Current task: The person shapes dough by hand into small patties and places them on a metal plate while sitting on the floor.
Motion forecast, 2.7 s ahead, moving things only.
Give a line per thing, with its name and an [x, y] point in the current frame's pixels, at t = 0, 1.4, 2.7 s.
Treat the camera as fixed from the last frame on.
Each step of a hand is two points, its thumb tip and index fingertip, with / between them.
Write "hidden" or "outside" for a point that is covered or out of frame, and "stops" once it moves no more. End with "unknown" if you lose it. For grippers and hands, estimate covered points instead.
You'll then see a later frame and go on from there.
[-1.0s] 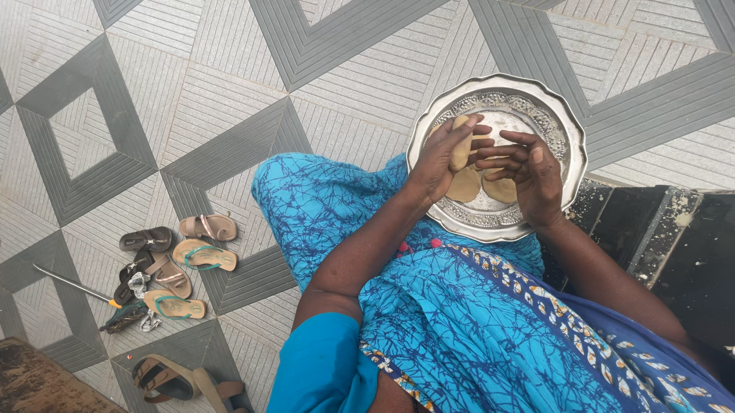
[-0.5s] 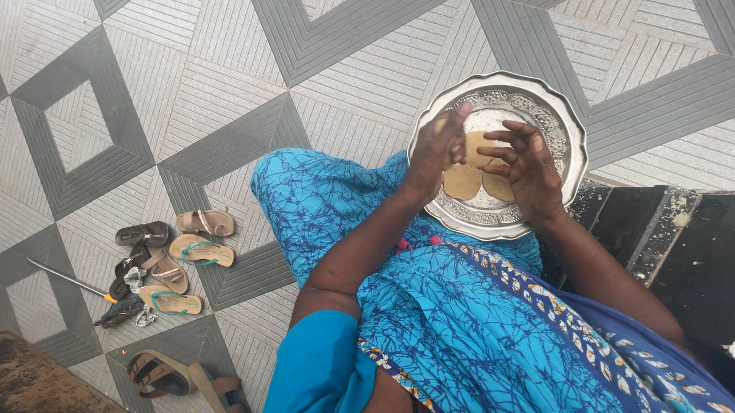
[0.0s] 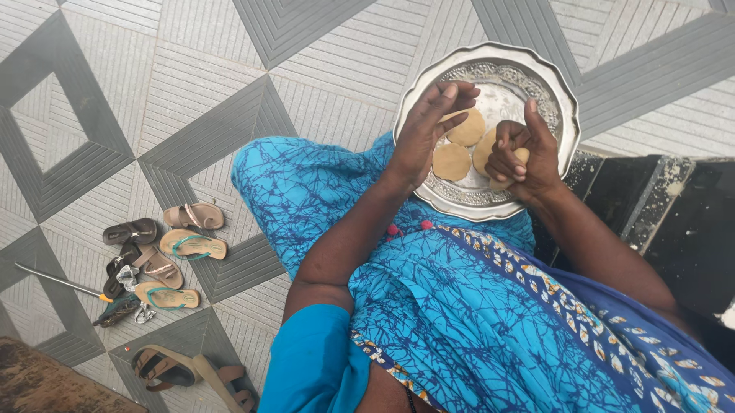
tan dough piece: [513, 161] [484, 130] [490, 131]
left hand: [449, 92]/[469, 89] [463, 143]/[476, 103] [474, 148]/[492, 110]
right hand: [540, 101]/[504, 144] [480, 140]/[483, 120] [489, 132]/[487, 120]

